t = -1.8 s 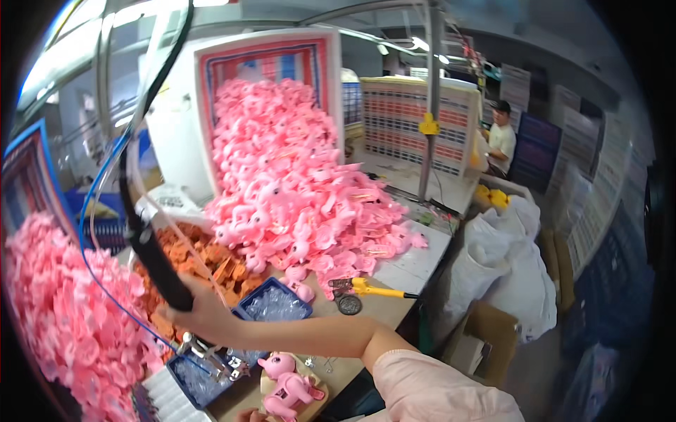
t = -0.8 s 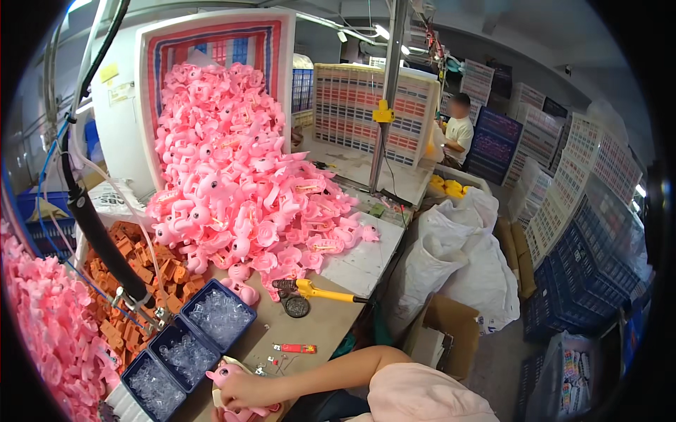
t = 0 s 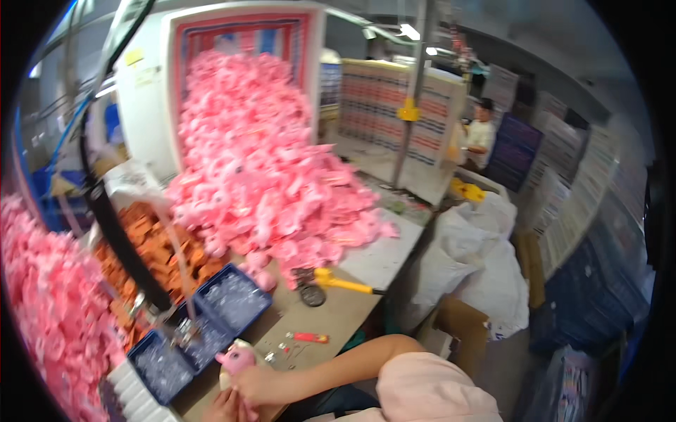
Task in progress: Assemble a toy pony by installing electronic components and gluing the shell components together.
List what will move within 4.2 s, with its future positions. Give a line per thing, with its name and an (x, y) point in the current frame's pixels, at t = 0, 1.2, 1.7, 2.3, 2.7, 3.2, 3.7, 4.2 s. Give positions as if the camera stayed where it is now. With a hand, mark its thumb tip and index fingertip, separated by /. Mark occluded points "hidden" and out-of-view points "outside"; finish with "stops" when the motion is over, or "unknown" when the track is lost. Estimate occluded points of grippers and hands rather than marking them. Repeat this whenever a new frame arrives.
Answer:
assembled pink toy pony: (241, 378) outside (259, 403) (250, 397) (258, 400) (273, 420) (248, 410) outside
small clear plastic piece: hidden (234, 287) (236, 335) (247, 410) hidden hidden hidden hidden
left hand: (245, 407)/(237, 393) outside/(248, 415) outside/(244, 401) (258, 421)/(241, 403) outside/(243, 403) outside/(253, 409) outside/(248, 406) outside
right hand: (245, 403)/(246, 400) (235, 291)/(234, 285) (261, 395)/(256, 394) (253, 418)/(238, 393) outside/(236, 403) (228, 367)/(225, 380) (230, 402)/(204, 375) (262, 407)/(249, 396)

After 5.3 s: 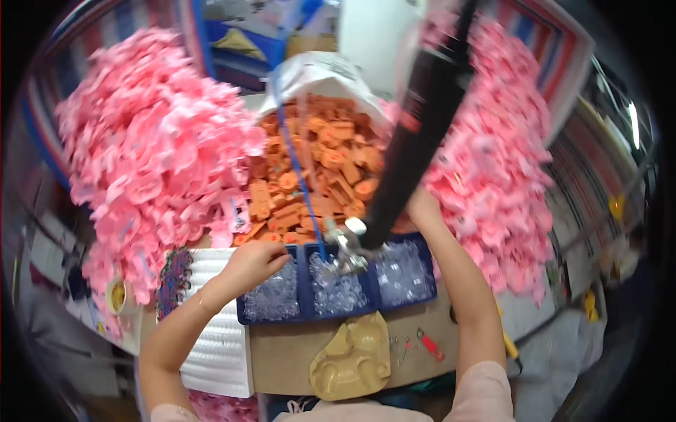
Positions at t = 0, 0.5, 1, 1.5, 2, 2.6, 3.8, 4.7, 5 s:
orange gearbox module: hidden hidden (288, 188) (265, 178) (280, 339) (335, 367) (350, 385) (343, 367) (343, 367)
pink pony shell half: hidden hidden hidden (467, 178) (362, 358) (356, 357) stops
left hand: (288, 259)/(284, 256) (322, 134)/(302, 119) (294, 197)/(281, 179) (271, 188)/(258, 184) (260, 343)/(268, 332) (328, 374)/(329, 359) (334, 402)/(346, 377) (160, 302)/(158, 297) (180, 282)/(174, 278)
right hand: (409, 195)/(410, 194) (430, 204)/(427, 190) (424, 194)/(423, 190) (457, 176)/(465, 180) (331, 400)/(340, 391) (362, 365)/(362, 356) (372, 395)/(369, 371) (420, 350)/(421, 360) (425, 353)/(426, 364)

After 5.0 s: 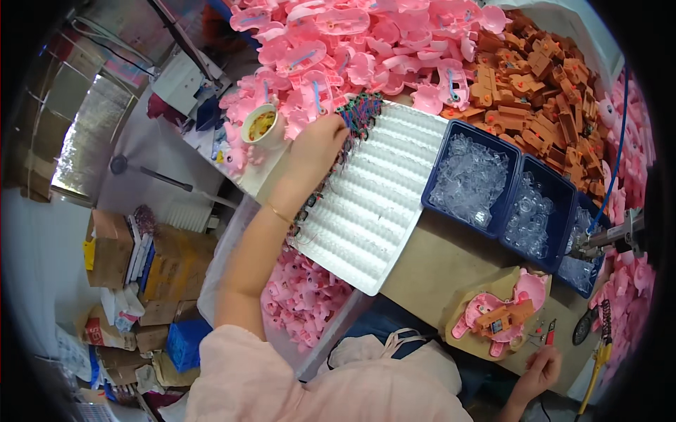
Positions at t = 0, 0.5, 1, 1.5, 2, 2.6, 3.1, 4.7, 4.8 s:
wire harness with speaker: hidden (366, 205) (480, 297) (486, 306) (487, 304) (490, 310) (489, 300) (475, 311) (478, 311)
left hand: (347, 133)/(342, 127) (349, 155)/(353, 142) (459, 286)/(471, 270) (467, 306)/(478, 287) (469, 316)/(472, 312) (472, 318)/(477, 312) (474, 302)/(473, 303) (466, 307)/(475, 302) (466, 308)/(476, 303)
right hand: (545, 348)/(536, 360) outside (522, 359)/(524, 350) (498, 314)/(496, 301) (516, 342)/(544, 315) (518, 294)/(514, 293) (495, 326)/(504, 311) (471, 335)/(474, 316) (475, 333)/(478, 314)

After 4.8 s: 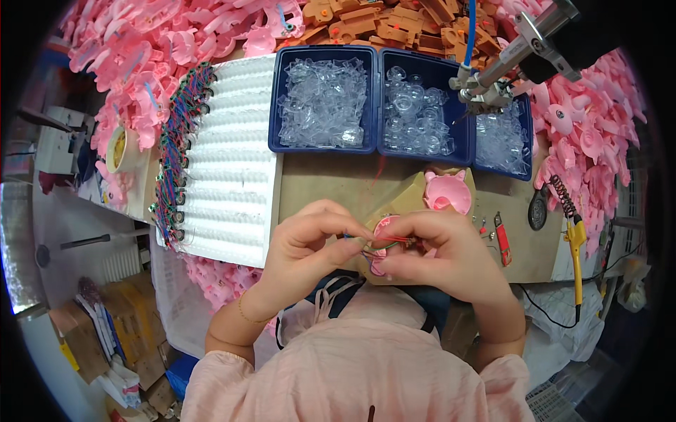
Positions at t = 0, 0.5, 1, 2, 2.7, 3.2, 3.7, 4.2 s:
wire harness with speaker: (374, 246) (373, 247) (358, 241) (376, 217) (359, 232) (372, 234) (382, 229) (382, 232)
yellow soldering iron: (576, 234) (576, 234) (576, 234) (576, 234) (547, 279) (507, 307) (472, 328) (447, 322)
left hand: (356, 248)/(365, 237) (355, 248)/(363, 240) (349, 251)/(350, 242) (386, 239)/(387, 227) (388, 272)/(398, 264) (391, 259)/(394, 251) (397, 256)/(396, 252) (399, 256)/(397, 252)
right hand: (382, 273)/(378, 249) (394, 247)/(381, 235) (389, 240)/(382, 235) (560, 257)/(576, 247) (557, 301)/(567, 275) (501, 342)/(535, 311) (454, 371)/(480, 326) (431, 356)/(455, 340)

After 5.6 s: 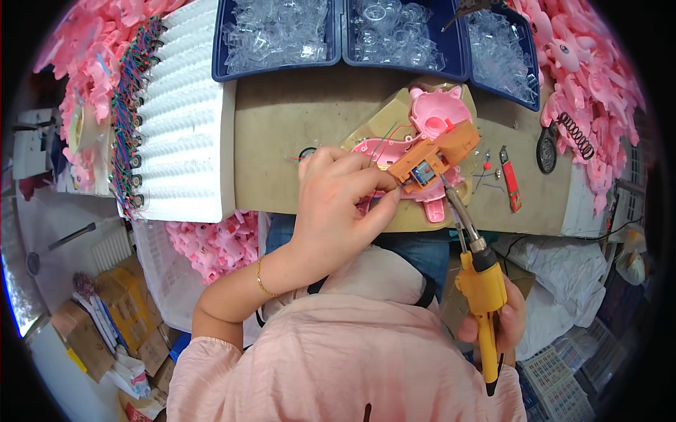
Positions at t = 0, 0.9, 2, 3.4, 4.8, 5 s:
wire harness with speaker: (368, 164) (374, 154) (376, 152) (369, 170) (359, 141) (349, 177)
yellow soldering iron: (482, 284) (487, 265) (489, 269) (520, 257) (502, 262) (517, 256)
left hand: (391, 196)/(387, 192) (397, 189)/(396, 183) (396, 189)/(396, 183) (394, 197)/(394, 189) (393, 192)/(396, 187) (351, 166)/(338, 146)
right hand: (453, 320)/(495, 304) (473, 325)/(514, 280) (463, 315)/(516, 285) (506, 309)/(549, 271) (489, 322)/(533, 274) (507, 317)/(547, 272)

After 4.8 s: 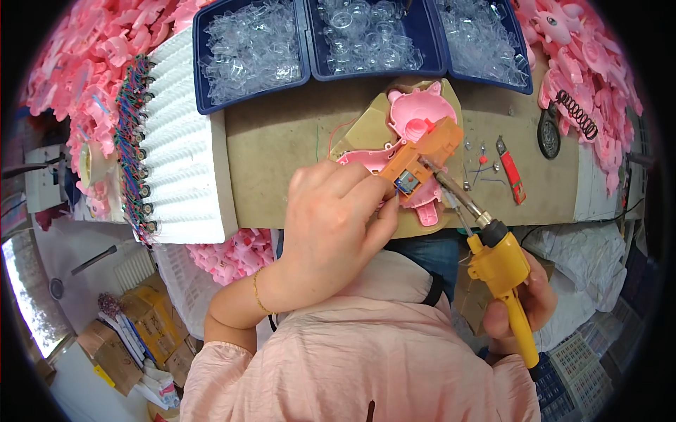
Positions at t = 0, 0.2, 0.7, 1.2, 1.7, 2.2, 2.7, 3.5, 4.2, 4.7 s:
orange gearbox module: (420, 158) (420, 158) (420, 158) (420, 158) (420, 158) (420, 158) (420, 158) (403, 164) (392, 157) (393, 158)
wire harness with speaker: (340, 156) (331, 193) (332, 185) (363, 212) (365, 214) (363, 213) (326, 186) (362, 191) hidden hidden
yellow soldering iron: (499, 264) (516, 256) (531, 250) (479, 275) (473, 276) (479, 276) (548, 234) (554, 206) (522, 236) (508, 246)
left hand: (380, 202)/(380, 198) (333, 183)/(317, 166) (383, 220)/(383, 211) (382, 213)/(382, 208) (383, 214)/(385, 207) (381, 213)/(382, 206) (363, 223)/(387, 209) (389, 153)/(393, 135) (404, 185)/(403, 175) (406, 186)/(402, 181)
right hand: (487, 326)/(532, 274) (506, 320)/(550, 271) (526, 303)/(557, 259) (468, 316)/(514, 280) (475, 311)/(492, 259) (484, 318)/(499, 266) (545, 274)/(570, 245) (571, 230)/(566, 203) (529, 292)/(549, 239) (501, 303)/(538, 254)

